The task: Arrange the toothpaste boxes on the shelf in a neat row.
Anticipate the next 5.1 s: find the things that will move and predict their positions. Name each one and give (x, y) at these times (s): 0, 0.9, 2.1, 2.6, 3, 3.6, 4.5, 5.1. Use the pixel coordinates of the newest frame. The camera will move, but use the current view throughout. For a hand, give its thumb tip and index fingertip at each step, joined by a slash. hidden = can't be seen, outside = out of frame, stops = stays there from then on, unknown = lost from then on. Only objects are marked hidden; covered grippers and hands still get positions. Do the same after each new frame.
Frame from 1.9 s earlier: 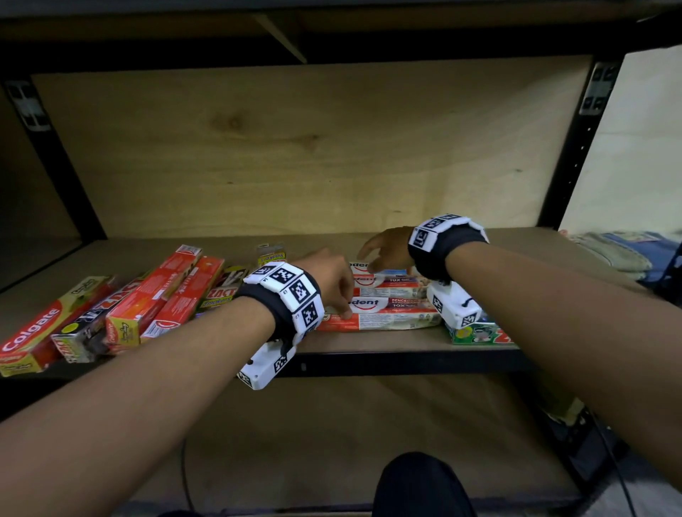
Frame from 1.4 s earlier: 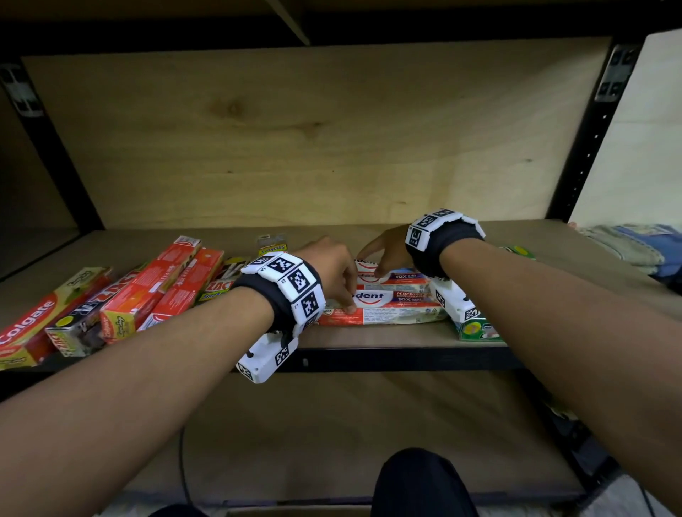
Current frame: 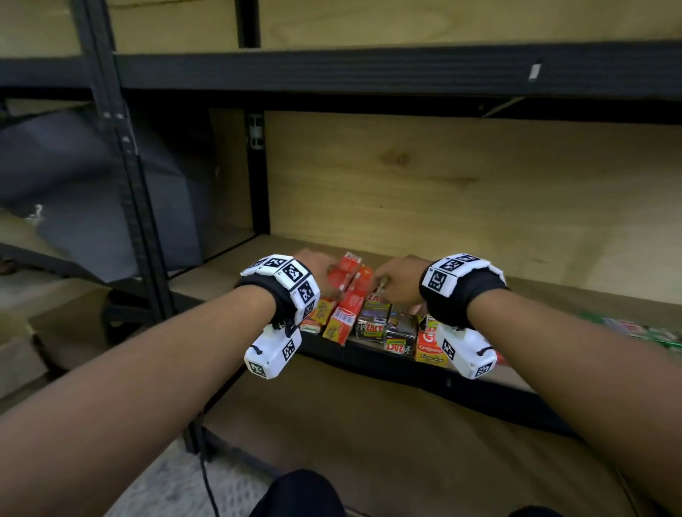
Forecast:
white and red Pepsodent 10X box: hidden (320, 299) (323, 294) (322, 286) (351, 264) (388, 247) (525, 333) (528, 370)
red and yellow Colgate box: (336, 282) (317, 264) (293, 272) (293, 270) hidden hidden (276, 276) (276, 276)
left hand: (347, 292)/(343, 275) (319, 270)/(315, 253) (292, 270)/(291, 266) (292, 268)/(290, 264) (297, 278)/(297, 270) (358, 289)/(356, 259) (489, 344)/(487, 317) (499, 368)/(513, 345)
right hand: (383, 291)/(368, 288) (355, 306)/(340, 294) (314, 338)/(302, 296) (322, 294)/(315, 266) (366, 248)/(370, 233) (432, 232)/(434, 224) (578, 360)/(576, 331) (592, 402)/(586, 371)

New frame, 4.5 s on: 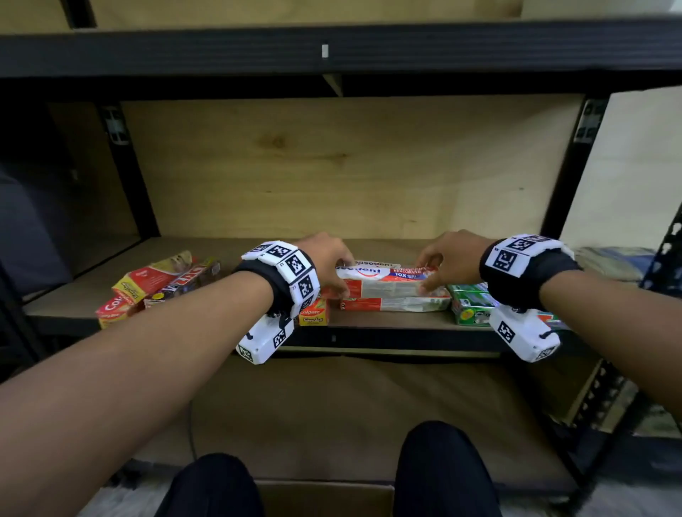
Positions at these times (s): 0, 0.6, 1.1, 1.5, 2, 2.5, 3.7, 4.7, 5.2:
white and red Pepsodent 10X box: (386, 280) (398, 311) (405, 310) (403, 306) (398, 307) (370, 303) stops
red and yellow Colgate box: (152, 276) (152, 276) (152, 276) (152, 276) (152, 276) (152, 276) hidden (137, 257) (142, 265)
red and yellow Colgate box: (233, 293) (233, 293) (233, 293) (233, 293) (233, 293) hidden (220, 262) (140, 309) (140, 309)
black and silver Zact box: (310, 263) (310, 263) (310, 263) (310, 263) (310, 263) (310, 263) (278, 265) (149, 274) (141, 277)
left hand: (351, 295)/(351, 273) (366, 314)/(378, 292) (368, 302)/(394, 299) (373, 305)/(393, 296) (375, 306)/(389, 295) (278, 264)/(290, 254) (211, 264)/(220, 245) (132, 258)/(138, 254) (131, 262)/(139, 256)
right hand: (415, 292)/(417, 270) (433, 323)/(433, 300) (395, 280)/(406, 276) (385, 282)/(383, 263) (385, 284)/(383, 270) (341, 261)/(333, 259) (264, 268)/(271, 255) (135, 269)/(155, 264) (136, 268)/(152, 273)

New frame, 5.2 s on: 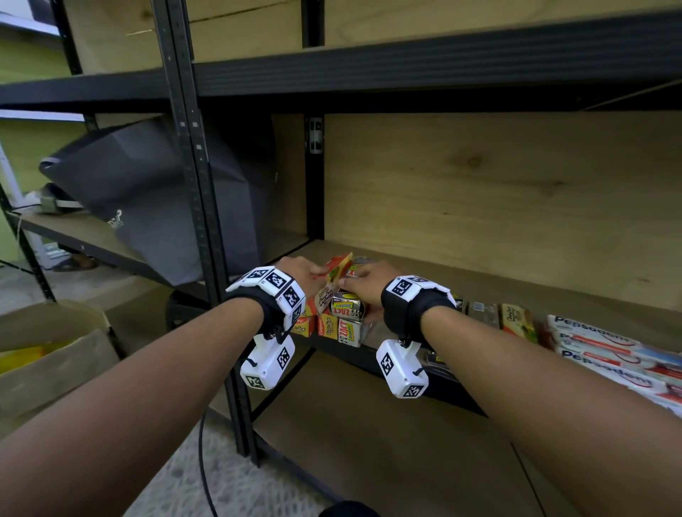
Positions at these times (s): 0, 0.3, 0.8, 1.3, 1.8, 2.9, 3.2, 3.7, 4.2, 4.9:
red and yellow Colgate box: (334, 277) (342, 267) (325, 285) (325, 285) (325, 285) (317, 279) (305, 294) hidden hidden hidden
red and yellow Colgate box: (518, 322) (518, 322) (518, 322) (517, 369) (516, 363) (344, 280) (333, 283) (349, 268) (335, 277) (335, 277)
black and silver Zact box: (348, 298) (362, 292) stops
black and silver Zact box: (483, 313) (483, 313) (483, 313) (483, 313) (483, 313) (483, 313) (483, 313) (483, 313) (483, 313) (485, 355)
left hand: (328, 274)/(331, 267) (346, 277)/(336, 278) (453, 317)/(442, 312) (478, 364)/(468, 334) (461, 345)/(451, 322) (323, 296)/(318, 283) (312, 318)/(318, 283) (358, 296)/(348, 269) (450, 341)/(442, 313) (417, 356)/(457, 316)
right hand: (334, 282)/(346, 290) (385, 286)/(388, 292) (505, 316)/(509, 308) (504, 349)/(498, 340) (503, 351)/(510, 341) (324, 255)/(339, 265) unknown

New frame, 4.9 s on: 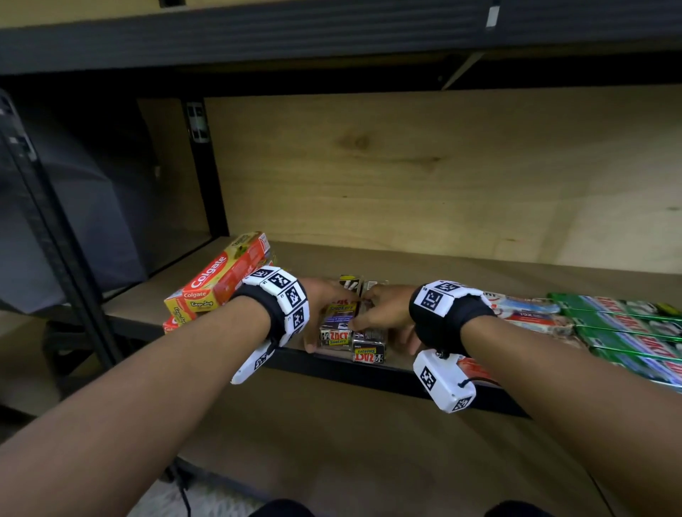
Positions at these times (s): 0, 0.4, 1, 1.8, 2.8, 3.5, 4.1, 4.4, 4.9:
black and silver Zact box: (340, 316) (340, 331) (341, 338) (340, 338) (348, 330) (363, 327) (369, 315) (375, 304) (387, 302)
black and silver Zact box: (370, 333) (379, 331) (366, 308) (370, 308) (381, 316) (378, 314) (377, 298) (381, 288) (393, 287)
left hand: (312, 345)/(353, 297) (331, 347)/(347, 320) (326, 342)/(346, 319) (325, 341)/(344, 316) (323, 328)/(354, 297) (338, 339)/(353, 296) (348, 325)/(353, 287) (358, 316)/(358, 280) (372, 313)/(369, 279)
right hand: (349, 326)/(362, 307) (365, 341)/(361, 313) (367, 306)/(358, 291) (381, 311)/(366, 290) (393, 304)/(372, 301) (363, 332)/(376, 310) (401, 324)/(376, 284) (409, 313)/(383, 277) (418, 312)/(395, 274)

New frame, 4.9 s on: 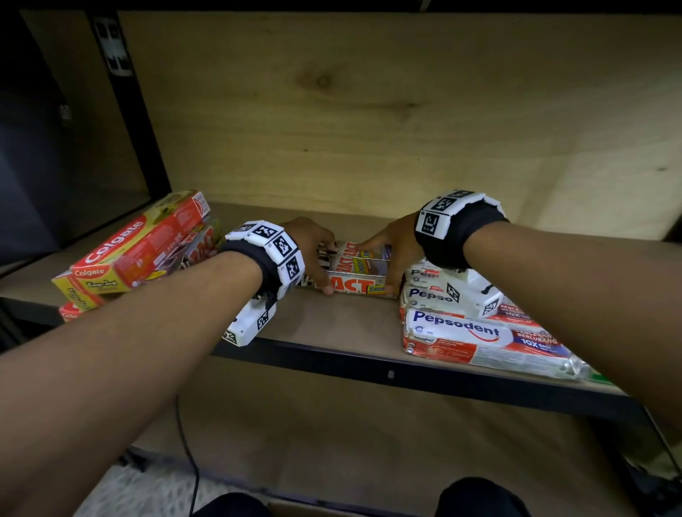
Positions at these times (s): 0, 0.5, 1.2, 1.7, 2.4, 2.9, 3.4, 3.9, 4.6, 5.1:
red and yellow Colgate box: (134, 247) (134, 247) (148, 243) (131, 242) (141, 225) (159, 224) (186, 251) (168, 253) stops
black and silver Zact box: (192, 248) (192, 248) (162, 278) (140, 280) (152, 258) (216, 261) (270, 304) (322, 310) (334, 305) (305, 306)
black and silver Zact box: (346, 278) (338, 282) hidden hidden (306, 278) stops
black and silver Zact box: (355, 259) (345, 260) (330, 259) (317, 257) stops
left hand: (333, 288)/(331, 248) (324, 280)/(312, 258) (154, 234)/(159, 215) (144, 238)/(146, 217) (152, 229)/(152, 202) (179, 230)/(175, 207) (196, 260)/(193, 248) (270, 299)/(296, 266) (293, 302)/(301, 272) (326, 306)/(313, 293)
right hand: (385, 287)/(361, 242) (371, 280)/(359, 243) (194, 271)/(193, 238) (135, 298)/(161, 245) (148, 290)/(191, 236) (268, 277)/(265, 265) (341, 307)/(313, 282) (381, 324)/(346, 279) (369, 314)/(355, 280) (367, 301)/(346, 263)

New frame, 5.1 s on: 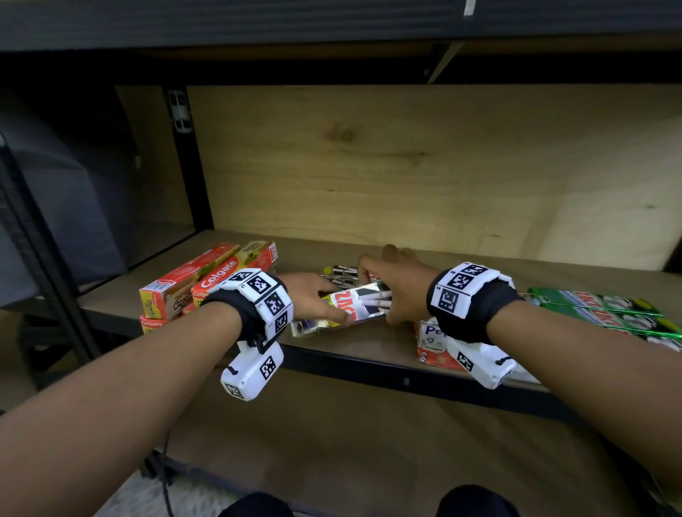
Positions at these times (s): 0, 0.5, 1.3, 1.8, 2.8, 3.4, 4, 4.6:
red and yellow Colgate box: (233, 272) (233, 272) (233, 272) (233, 272) (234, 272) (157, 241) (151, 272) (146, 274)
black and silver Zact box: (344, 308) (358, 262) (349, 293) (353, 314) (311, 322) stops
black and silver Zact box: (225, 316) (225, 316) (225, 316) (225, 316) (225, 316) (224, 306) (226, 303) (232, 298)
left hand: (352, 319)/(340, 310) (364, 269)/(347, 256) (330, 292)/(315, 260) (330, 318)/(314, 284) (246, 277)/(242, 264) (165, 247)/(170, 231) (158, 281)/(162, 274) (171, 252)/(167, 252)
right hand: (386, 316)/(369, 284) (368, 304)/(387, 248) (388, 312)/(389, 283) (397, 326)/(394, 301) (316, 313)/(315, 304) (207, 328)/(209, 296) (211, 343)/(218, 305) (227, 342)/(225, 306)

